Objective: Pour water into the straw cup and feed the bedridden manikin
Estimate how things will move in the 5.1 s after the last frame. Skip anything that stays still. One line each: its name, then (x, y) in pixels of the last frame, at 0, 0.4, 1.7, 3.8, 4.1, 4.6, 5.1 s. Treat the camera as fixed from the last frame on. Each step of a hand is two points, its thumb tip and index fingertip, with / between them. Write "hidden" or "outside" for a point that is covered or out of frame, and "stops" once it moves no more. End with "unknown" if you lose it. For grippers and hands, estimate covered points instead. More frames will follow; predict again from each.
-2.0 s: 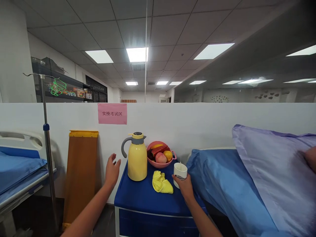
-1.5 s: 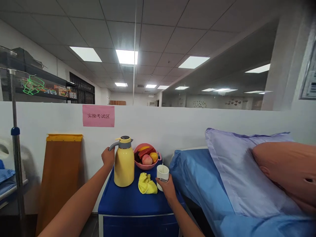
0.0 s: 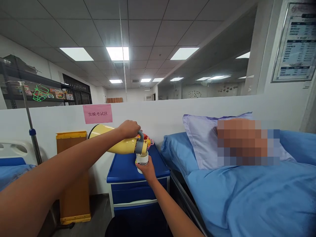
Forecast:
white mug with straw: (142, 163) (141, 162) (142, 164) hidden hidden hidden (290, 183)
yellow thermos jug with gray handle: (120, 142) (120, 137) (124, 137) (117, 152) stops
yellow cloth: (144, 164) (144, 164) (144, 164) (144, 164) (144, 164) (156, 175) (206, 186)
left hand: (141, 132)/(135, 132) (142, 130)/(138, 129) (147, 134)/(143, 133) (142, 158)/(142, 160) (145, 165)/(147, 161) (158, 175)/(156, 172) (206, 175)/(205, 177)

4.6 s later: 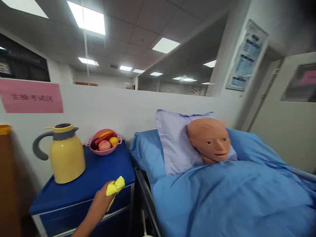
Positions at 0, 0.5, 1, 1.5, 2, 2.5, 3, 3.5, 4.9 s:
white mug with straw: hidden (257, 200) (249, 179) (245, 183) (245, 185) stops
yellow cloth: (116, 188) (190, 203) (214, 181) (217, 169) (214, 174) (217, 177) (218, 178) stops
left hand: (117, 190)/(116, 183) (173, 190)/(172, 188) (194, 176)/(190, 173) (198, 168)/(200, 166) (195, 170)/(198, 168) (196, 172)/(198, 169) (198, 173)/(201, 170) stops

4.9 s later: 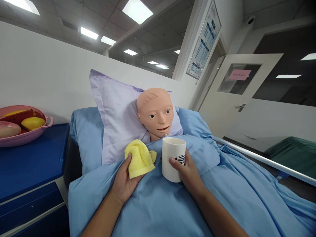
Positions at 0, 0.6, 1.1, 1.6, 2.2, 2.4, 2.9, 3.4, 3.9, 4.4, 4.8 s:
white mug with straw: (173, 159) (177, 160) (193, 158) (190, 156) (191, 156) (190, 156) (190, 156) (189, 156) (189, 156) (183, 159) (177, 163)
yellow cloth: (140, 158) (142, 157) (188, 128) (170, 143) (174, 135) (171, 143) (175, 132) (169, 141) (171, 136) (150, 148) (140, 158)
left hand: (132, 154)/(140, 149) (138, 153)/(141, 148) (184, 138)/(193, 128) (170, 152)/(174, 144) (176, 146)/(181, 138) (171, 152)/(177, 144) (179, 141)/(185, 137) (170, 150)/(178, 143) (172, 144)/(179, 138) (145, 146)/(143, 141) (134, 152)/(138, 149)
right hand: (169, 156)/(171, 146) (174, 156)/(176, 146) (194, 151)/(193, 145) (191, 150)/(191, 145) (192, 150)/(191, 145) (190, 150)/(190, 145) (190, 150)/(190, 145) (188, 151)/(189, 146) (188, 151)/(189, 145) (180, 157)/(181, 146) (173, 161)/(174, 149)

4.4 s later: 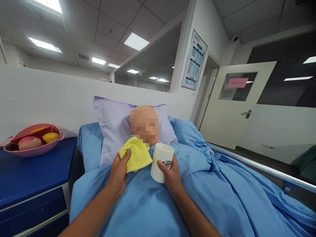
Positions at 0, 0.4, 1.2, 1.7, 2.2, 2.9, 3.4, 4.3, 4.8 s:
white mug with straw: (162, 163) (157, 166) (158, 165) (158, 165) (158, 165) (158, 165) (158, 165) (158, 164) (168, 162)
yellow cloth: (136, 154) (130, 164) (130, 165) (129, 165) (130, 165) (130, 165) (130, 165) (130, 166) (149, 138)
left hand: (131, 152)/(132, 148) (125, 158)/(130, 157) (124, 159)/(130, 157) (123, 159)/(130, 157) (124, 159)/(130, 157) (123, 159)/(130, 157) (123, 159)/(130, 157) (124, 159)/(129, 158) (147, 142)/(146, 134)
right hand: (158, 160)/(162, 152) (153, 164)/(157, 155) (155, 159)/(156, 154) (155, 158)/(156, 154) (156, 157)/(156, 155) (155, 157)/(156, 154) (156, 157)/(156, 154) (155, 159)/(156, 153) (166, 156)/(170, 154)

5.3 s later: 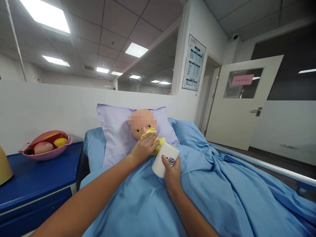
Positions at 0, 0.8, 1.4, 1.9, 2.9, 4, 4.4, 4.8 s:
white mug with straw: (165, 160) (165, 160) (164, 160) (165, 160) (154, 165) stops
yellow cloth: (153, 140) (155, 138) (150, 149) (150, 146) (132, 163) stops
left hand: (158, 147)/(161, 142) (160, 147)/(164, 142) (152, 155)/(156, 151) (151, 154)/(156, 151) (128, 159)/(132, 158) stops
right hand: (163, 154)/(167, 152) (163, 153)/(167, 152) (163, 154)/(167, 152) (162, 154)/(167, 152) (149, 162)/(154, 155) (149, 160)/(153, 154) stops

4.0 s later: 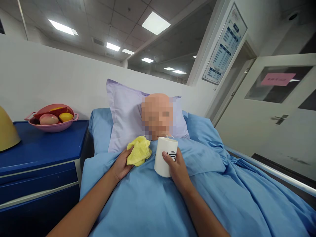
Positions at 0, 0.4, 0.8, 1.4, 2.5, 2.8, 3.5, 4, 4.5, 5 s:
white mug with straw: (165, 157) (165, 157) (164, 157) (164, 157) (165, 157) (164, 157) (180, 156) (182, 154) stops
yellow cloth: (139, 151) (139, 151) (139, 152) (139, 152) (139, 151) (138, 151) (149, 150) (177, 136) (166, 140) (169, 134)
left hand: (135, 147)/(139, 145) (134, 147)/(140, 145) (134, 147)/(139, 145) (134, 147)/(139, 145) (134, 147)/(139, 145) (135, 147)/(139, 145) (146, 143)/(145, 141) (176, 136)/(186, 131) (165, 147)/(173, 141) (172, 143)/(178, 139)
right hand: (163, 151)/(165, 146) (162, 151)/(164, 145) (162, 151)/(164, 145) (162, 151)/(164, 146) (162, 151)/(164, 144) (162, 151)/(164, 144) (179, 150)/(183, 147) (184, 147)/(185, 146) stops

